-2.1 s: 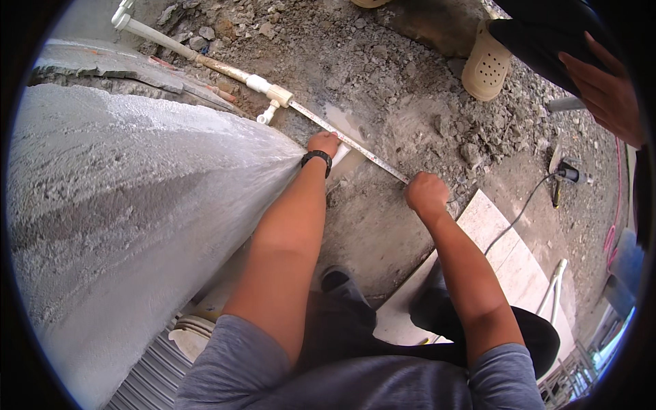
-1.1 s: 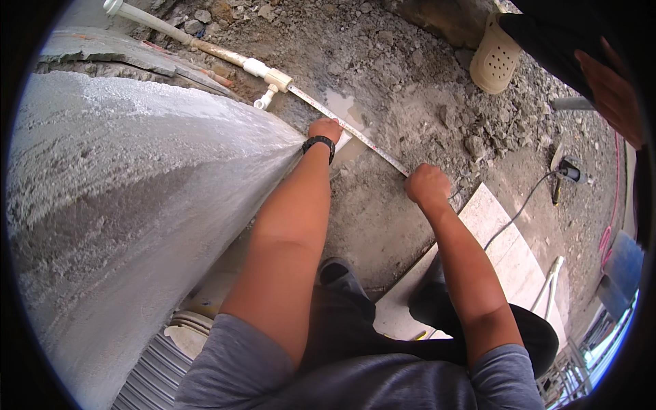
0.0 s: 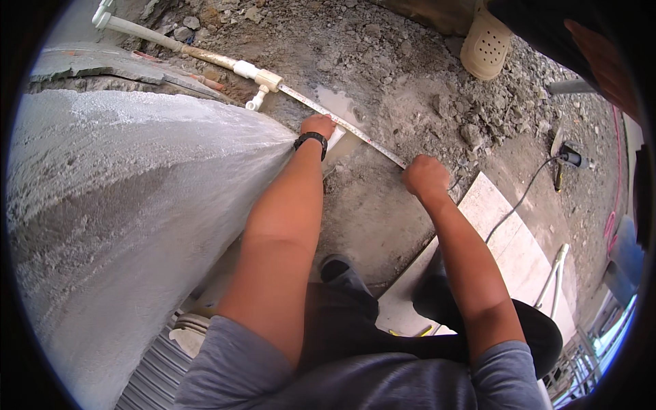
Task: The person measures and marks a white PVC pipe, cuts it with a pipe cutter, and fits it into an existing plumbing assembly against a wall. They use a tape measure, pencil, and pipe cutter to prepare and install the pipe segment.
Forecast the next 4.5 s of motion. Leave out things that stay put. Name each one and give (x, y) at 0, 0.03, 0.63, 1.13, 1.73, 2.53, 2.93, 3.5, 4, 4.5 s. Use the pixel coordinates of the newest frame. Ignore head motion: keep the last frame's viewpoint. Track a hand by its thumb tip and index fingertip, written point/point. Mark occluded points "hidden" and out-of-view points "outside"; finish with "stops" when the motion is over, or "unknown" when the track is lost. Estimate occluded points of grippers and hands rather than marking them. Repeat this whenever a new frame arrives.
green tape measure: (348, 127) (349, 126) (476, 158) (515, 359) outside outside (578, 376) (576, 345) (536, 363) (554, 356)
long white PVC pipe with elbow: (557, 297) (557, 297) (557, 297) (557, 297) (557, 297) (557, 297) (557, 297) (557, 297) (541, 289) (569, 300)
left hand: (329, 117)/(329, 117) (329, 116)/(330, 117) (400, 176)/(394, 181) outside/(402, 401) unknown
right hand: (415, 170)/(418, 169) (416, 170)/(419, 169) (537, 186)/(540, 187) (505, 400)/(502, 400) outside outside (557, 405)/(553, 406) (564, 377)/(560, 379) (537, 386)/(533, 389) (546, 385)/(542, 387)

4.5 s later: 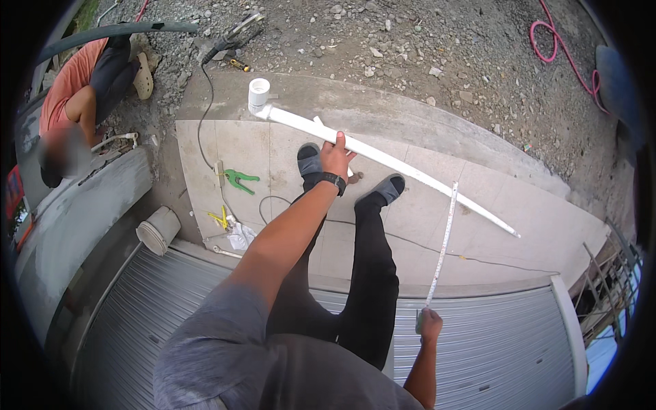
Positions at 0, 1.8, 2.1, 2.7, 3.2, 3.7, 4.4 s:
green tape measure: (441, 258) (303, 400) outside outside outside outside outside
long white PVC pipe with elbow: (384, 159) hidden outside outside outside outside outside
right hand: (425, 309)/(422, 311) (449, 382)/(455, 364) (477, 391)/(483, 372) outside outside outside outside

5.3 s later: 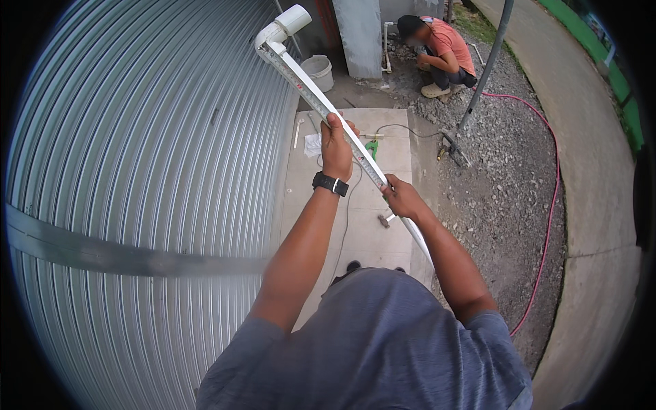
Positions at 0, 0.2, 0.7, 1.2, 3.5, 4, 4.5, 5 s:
green tape measure: (330, 115) (335, 112) (392, 96) (436, 103) (451, 290) (465, 245) (442, 146) (388, 124)
long white PVC pipe with elbow: (351, 133) (356, 132) (415, 119) (446, 126) (290, 107) (341, 146) (333, 152) (341, 144)
left hand: (327, 115)/(343, 115) (330, 113)/(347, 108) (398, 108)/(415, 104) (432, 99)/(445, 100) (280, 10)/(302, 28) (337, 150)/(341, 162) (333, 155)/(334, 165) (341, 142)/(344, 151)
right hand: (384, 188)/(384, 183) (388, 185)/(389, 181) (428, 172)/(426, 167) (446, 169)/(443, 164) (440, 285)/(442, 282) (453, 237)/(459, 240) (431, 139)/(438, 144) (388, 130)/(390, 127)

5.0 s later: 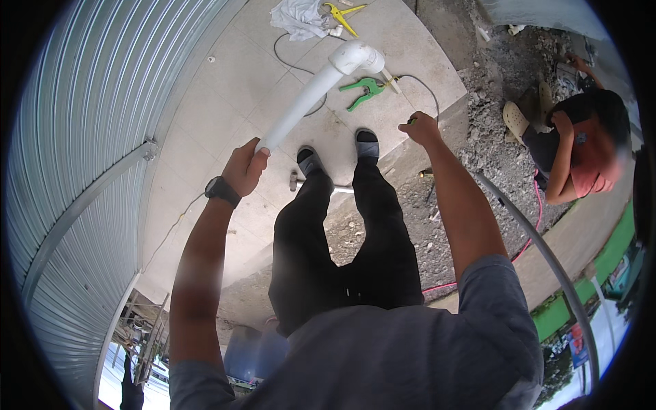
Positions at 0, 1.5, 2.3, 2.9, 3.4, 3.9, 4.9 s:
long white PVC pipe with elbow: (269, 141) (244, 101) (252, 128) (255, 121) (260, 116) (261, 114) (262, 99)
green pipe cutter: (363, 90) (322, 69) (290, 111) (286, 118) (289, 114) stops
left hand: (265, 149)/(261, 161) (249, 98)/(251, 109) (273, 110)/(268, 109) (270, 110)/(269, 105) (273, 110)/(272, 102) (276, 107)/(275, 102) (268, 69)/(270, 85)
right hand: (399, 131)/(410, 124) (327, 97)/(324, 86) (312, 118)/(310, 107) (307, 124)/(301, 98) (312, 119)/(301, 95) (315, 115)/(305, 95) (299, 115)/(309, 106)

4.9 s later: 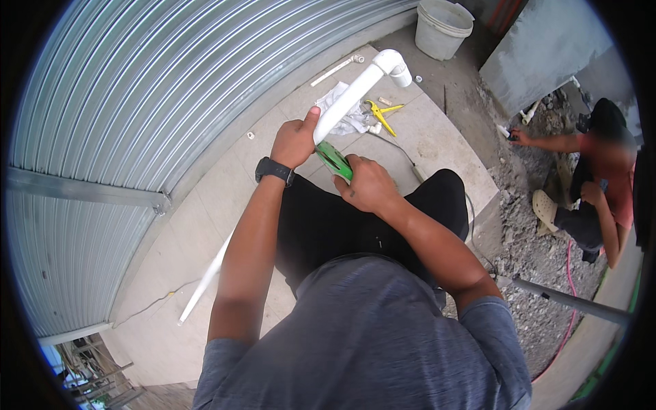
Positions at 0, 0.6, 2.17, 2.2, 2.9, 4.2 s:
long white PVC pipe with elbow: (302, 149) (305, 149) (294, 186) (293, 187) (300, 188) (299, 170)
left hand: (319, 108)/(313, 139) (313, 113)/(312, 139) (312, 197)/(294, 193) (312, 197)/(294, 192) (319, 205)/(299, 209) (315, 180)/(299, 188)

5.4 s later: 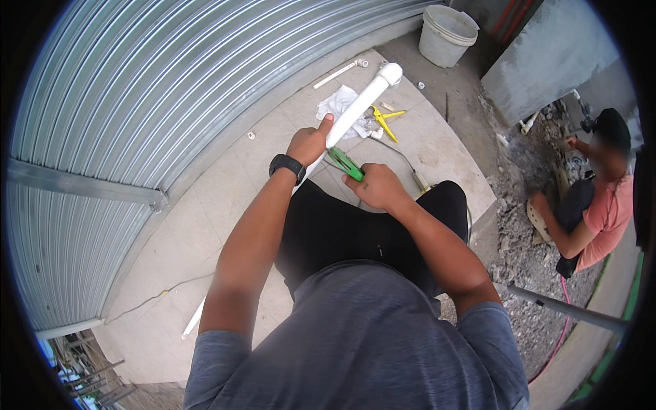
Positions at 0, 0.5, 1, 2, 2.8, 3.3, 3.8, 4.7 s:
long white PVC pipe with elbow: (315, 159) (320, 156) (315, 153) (307, 159) (296, 174) (298, 174) (298, 176) (289, 150)
green pipe cutter: (344, 163) (344, 164) (336, 165) (328, 169) (330, 171) (331, 173) (331, 173) (317, 163)
left hand: (330, 116)/(322, 143) (331, 118)/(325, 148) (322, 117)/(319, 147) (311, 121)/(309, 152) (317, 159)/(309, 153) (319, 162)/(311, 154) (318, 162)/(310, 153) (310, 132)/(298, 131)
right hand: (346, 179)/(366, 183) (343, 179)/(365, 184) (337, 180)/(357, 182) (327, 184)/(347, 184) (331, 186)/(348, 185) (330, 189)/(348, 186) (328, 187)/(344, 184) (322, 178)/(338, 179)

